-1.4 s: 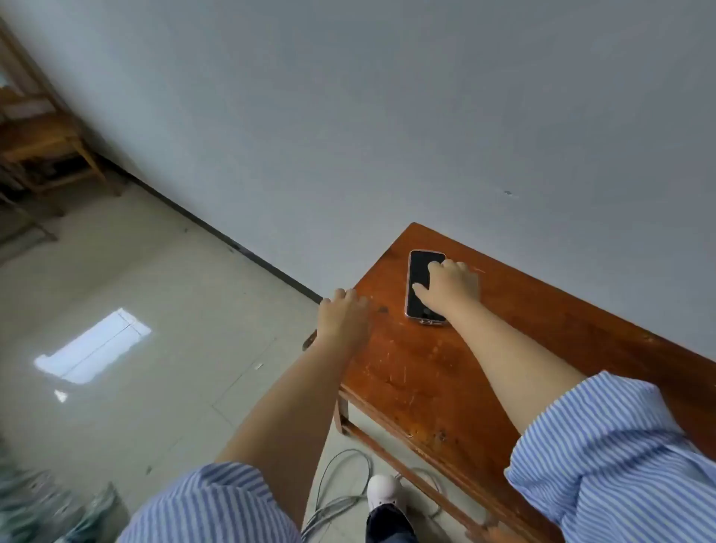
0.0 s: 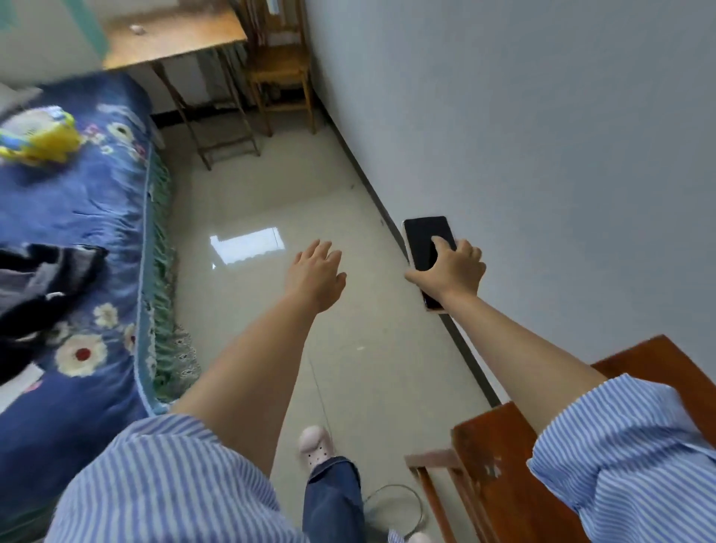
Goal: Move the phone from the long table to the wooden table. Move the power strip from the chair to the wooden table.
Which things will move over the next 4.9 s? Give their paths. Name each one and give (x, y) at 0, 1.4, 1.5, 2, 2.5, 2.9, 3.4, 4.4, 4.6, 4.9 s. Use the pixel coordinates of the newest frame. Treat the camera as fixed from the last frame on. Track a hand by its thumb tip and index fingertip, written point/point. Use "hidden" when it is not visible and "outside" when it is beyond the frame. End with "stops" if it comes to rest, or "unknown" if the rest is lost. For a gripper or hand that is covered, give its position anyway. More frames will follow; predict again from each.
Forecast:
black phone in clear case: (432, 260) outside outside outside (131, 19) (127, 43) stops
left hand: (341, 268)/(335, 246) outside outside (98, 1)/(93, 3) (99, 31)/(97, 36) (115, 59)/(108, 59) (117, 60)/(109, 59) (159, 3)/(157, 4) outside outside
right hand: (408, 271)/(435, 239) outside outside outside (121, 22)/(127, 20) (124, 47)/(121, 43) (124, 50)/(121, 46) outside outside outside

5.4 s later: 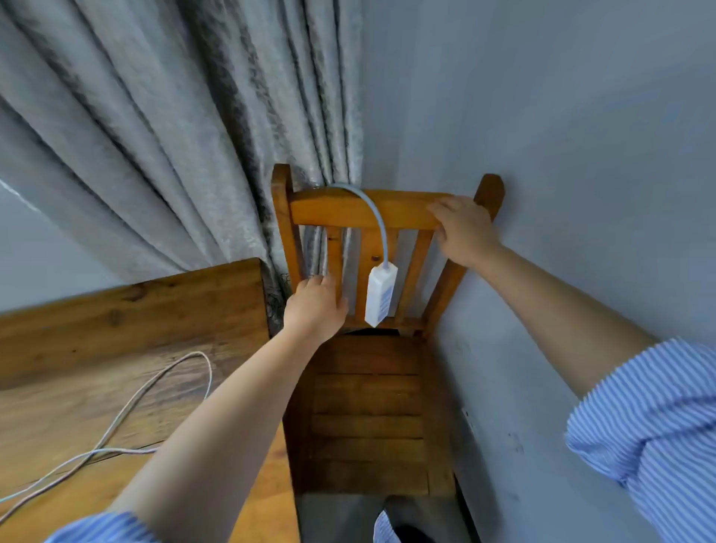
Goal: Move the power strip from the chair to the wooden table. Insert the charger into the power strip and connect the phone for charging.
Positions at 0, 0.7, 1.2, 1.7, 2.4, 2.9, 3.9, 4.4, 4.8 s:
white power strip: (380, 294) (379, 296) (290, 279) (219, 375) outside outside (69, 375) (106, 367) (109, 362)
left hand: (342, 292)/(330, 273) (372, 218)/(380, 237) (265, 149)/(284, 173) (213, 226)/(234, 244) outside outside (118, 335)/(127, 322) (148, 338)/(150, 328) (9, 436)/(5, 421)
right hand: (440, 228)/(429, 206) (438, 212)/(433, 199) (407, 199)/(388, 204) (347, 218)/(357, 233) (79, 530)/outside outside (213, 315)/(226, 320) (233, 315)/(241, 301) (105, 425)/(95, 413)

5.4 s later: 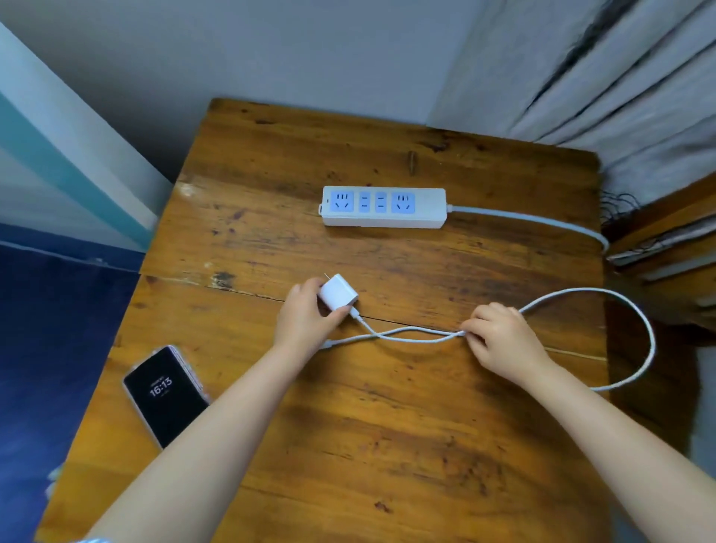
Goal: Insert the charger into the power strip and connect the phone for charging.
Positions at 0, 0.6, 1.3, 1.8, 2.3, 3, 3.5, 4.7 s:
black phone in clear case: (168, 396) (168, 396) (168, 396) (168, 396) (168, 396) (168, 396) (168, 396) (224, 409)
white charger with cable: (338, 293) (399, 315) (398, 195) (395, 191) (387, 190) (390, 187) (384, 196) (332, 250)
left hand: (348, 305)/(325, 283) (320, 271)/(307, 253) (318, 270)/(298, 244) (319, 269)/(298, 242) (320, 270)/(299, 242) (318, 268)/(298, 242) (285, 328)/(288, 299) (219, 447)/(234, 362)
right hand: (469, 335)/(462, 331) (382, 334)/(403, 293) (401, 204)/(393, 184) (386, 196)/(380, 188) (374, 199)/(368, 189) (373, 221)/(365, 214) (356, 350)/(350, 339) (283, 449)/(281, 439)

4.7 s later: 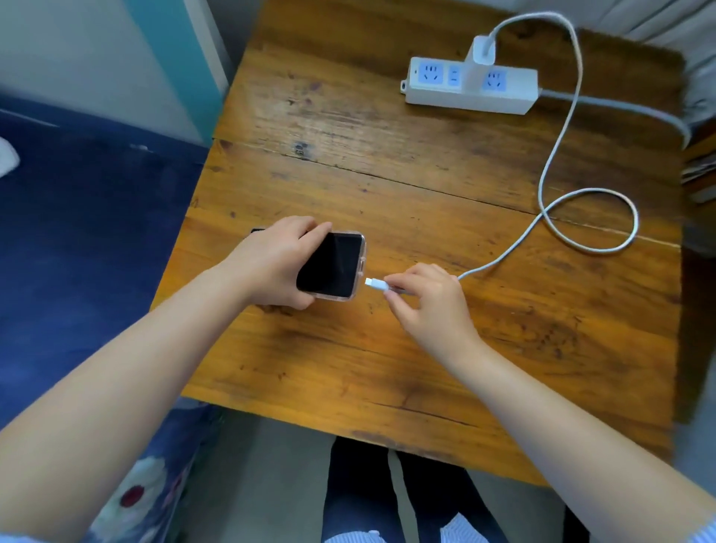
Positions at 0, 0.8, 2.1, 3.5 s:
black phone in clear case: (313, 264) (323, 271) (330, 300) (274, 226)
left hand: (312, 296)/(328, 216) (321, 304)/(337, 222) (325, 336)/(341, 259) (304, 253)/(325, 189)
right hand: (385, 290)/(382, 281) (391, 275)/(386, 271) (398, 315)/(395, 307) (422, 276)/(418, 242)

